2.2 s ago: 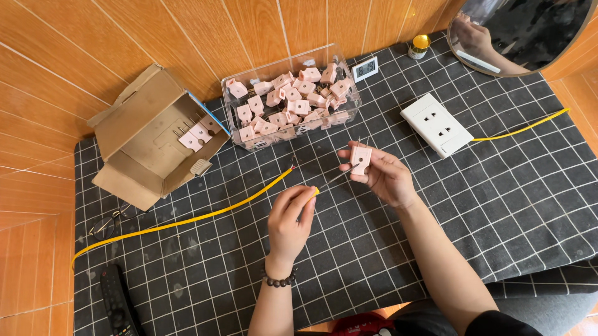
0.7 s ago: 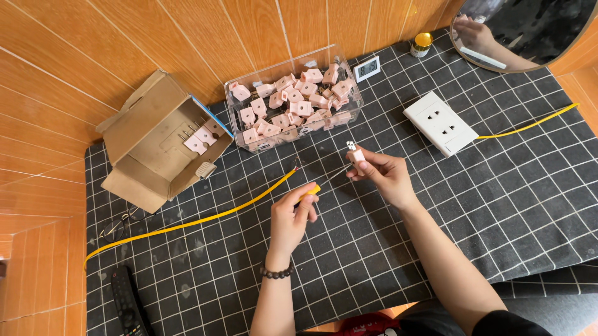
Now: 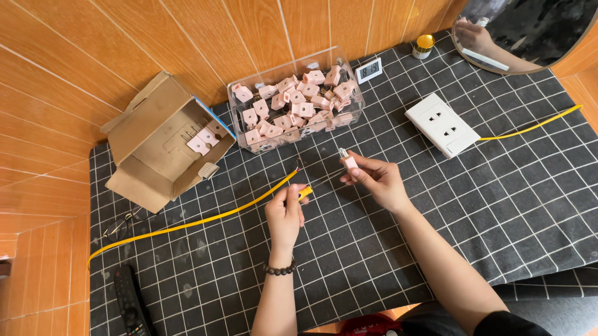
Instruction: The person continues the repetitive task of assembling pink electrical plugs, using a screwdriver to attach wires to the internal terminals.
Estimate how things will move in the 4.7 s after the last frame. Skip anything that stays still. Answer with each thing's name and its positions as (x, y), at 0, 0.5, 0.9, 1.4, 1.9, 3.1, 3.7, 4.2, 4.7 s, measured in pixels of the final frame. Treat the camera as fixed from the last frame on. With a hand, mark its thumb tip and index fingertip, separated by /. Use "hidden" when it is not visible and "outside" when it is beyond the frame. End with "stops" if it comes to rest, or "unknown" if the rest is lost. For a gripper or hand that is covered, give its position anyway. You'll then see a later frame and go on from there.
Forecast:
left hand: (293, 187)/(304, 185) (290, 185)/(302, 188) (292, 185)/(302, 187) (293, 184)/(303, 188) (297, 184)/(307, 191) (304, 188)/(307, 183) (303, 187)/(311, 188) (311, 190)/(310, 182) (314, 191)/(307, 176)

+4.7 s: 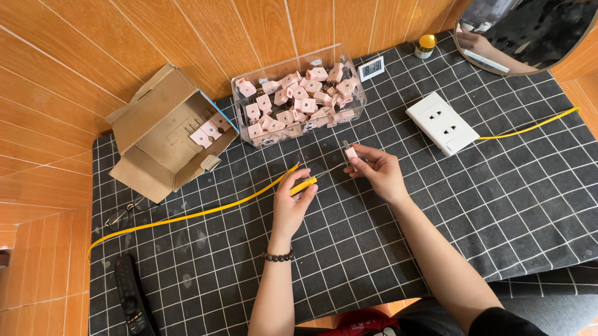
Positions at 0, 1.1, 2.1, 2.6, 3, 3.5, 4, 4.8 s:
pink plug shell half: (353, 154) (358, 150) (371, 148) (373, 155) hidden hidden hidden hidden
pink plug shell half: (349, 155) (353, 152) (345, 158) (345, 158) (346, 159) hidden hidden (394, 143)
right hand: (351, 159)/(352, 144) (350, 158)/(360, 137) (376, 144)/(368, 136) (375, 148)/(384, 129) (344, 173)/(353, 151) (359, 163)/(353, 149) (360, 167)/(360, 158) (356, 162)/(352, 151)

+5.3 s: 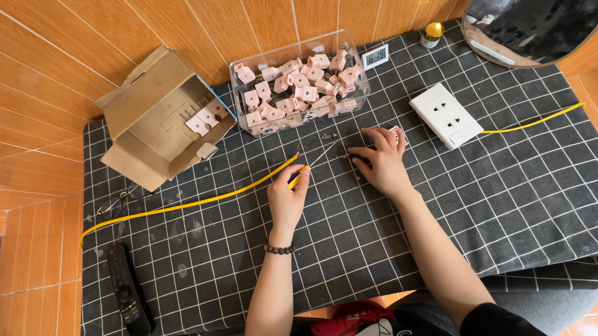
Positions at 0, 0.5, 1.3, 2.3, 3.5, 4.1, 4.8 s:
metal plug pin terminal: (346, 155) (357, 152) (349, 159) (357, 147) (352, 154) stops
left hand: (309, 170)/(303, 166) (308, 171)/(303, 166) (310, 172)/(305, 167) (315, 176)/(311, 170) (304, 173)/(311, 174) (306, 173)/(312, 176) (309, 176)/(310, 171)
right hand: (354, 160)/(352, 152) (357, 152)/(360, 151) (352, 163)/(354, 157) (363, 144)/(359, 139) (355, 153)/(354, 150) stops

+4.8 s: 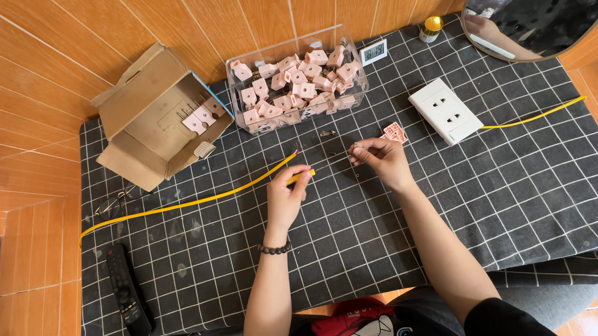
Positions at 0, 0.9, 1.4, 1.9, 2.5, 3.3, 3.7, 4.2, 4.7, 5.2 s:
yellow-handled screwdriver: (311, 173) (312, 172) (306, 169) (302, 169) (295, 166) (310, 167) stops
metal plug pin terminal: (327, 133) (327, 133) (327, 133) (327, 133) (329, 132) (363, 136) (363, 134) (358, 140) (353, 144) (348, 145)
left hand: (308, 173)/(309, 168) (314, 176)/(310, 163) (303, 167)/(305, 166) (299, 166)/(301, 163) (289, 163)/(292, 160) (306, 166)/(308, 165) (306, 169)/(308, 165) (315, 174)/(310, 165) (316, 175)/(312, 165) (303, 169)/(307, 165)
right hand: (354, 150)/(352, 147) (355, 149)/(353, 145) (356, 145)/(352, 144) (353, 153)/(354, 147) (333, 133)/(334, 132) (365, 144)/(366, 139) (364, 138)/(355, 131) (364, 139)/(356, 135) (357, 146)/(353, 141) (351, 148)/(350, 143)

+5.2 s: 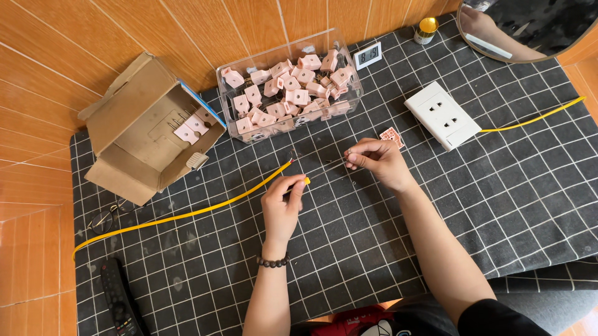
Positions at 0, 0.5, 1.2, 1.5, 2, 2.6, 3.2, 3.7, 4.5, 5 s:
yellow-handled screwdriver: (306, 181) (307, 184) (306, 181) (305, 180) (286, 180) (258, 174) stops
metal plug pin terminal: (346, 157) (345, 155) (344, 154) (343, 153) (343, 150) (342, 151) (342, 152) (342, 152) (341, 169) (339, 170)
yellow cable: (185, 215) (185, 215) (185, 215) (185, 215) (185, 215) (185, 215) (182, 219) (182, 218) (202, 221) (202, 222)
left hand: (300, 181)/(304, 177) (299, 181)/(306, 180) (305, 185)/(305, 175) (305, 183)/(302, 172) (273, 173)/(282, 174) (258, 177)/(257, 170) (286, 180)/(285, 180) (282, 175)/(279, 171) (332, 193)/(334, 183) (333, 193)/(335, 183)
right hand: (348, 158)/(347, 153) (347, 156)/(345, 152) (346, 156)/(343, 151) (345, 157)/(342, 151) (344, 154)/(342, 148) (344, 153)/(342, 149) (344, 154)/(342, 151) (343, 155)/(341, 151) (343, 164)/(339, 162) (340, 168)/(336, 164)

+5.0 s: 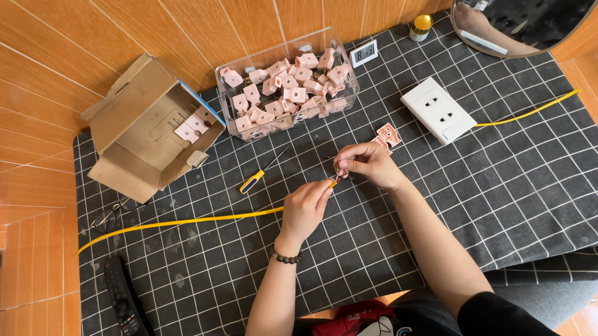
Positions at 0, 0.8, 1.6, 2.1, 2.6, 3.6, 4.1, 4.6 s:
yellow-handled screwdriver: (261, 174) (261, 174) (263, 172) (285, 173) (291, 182) (296, 178) stops
metal plug pin terminal: (337, 166) (335, 162) (335, 156) stops
left hand: (332, 189)/(334, 180) (331, 190)/(335, 182) (261, 180)/(258, 168) (281, 175)/(280, 169) (284, 178)/(287, 179) (292, 179)/(293, 175) (291, 180)/(295, 178) (296, 182)/(299, 175)

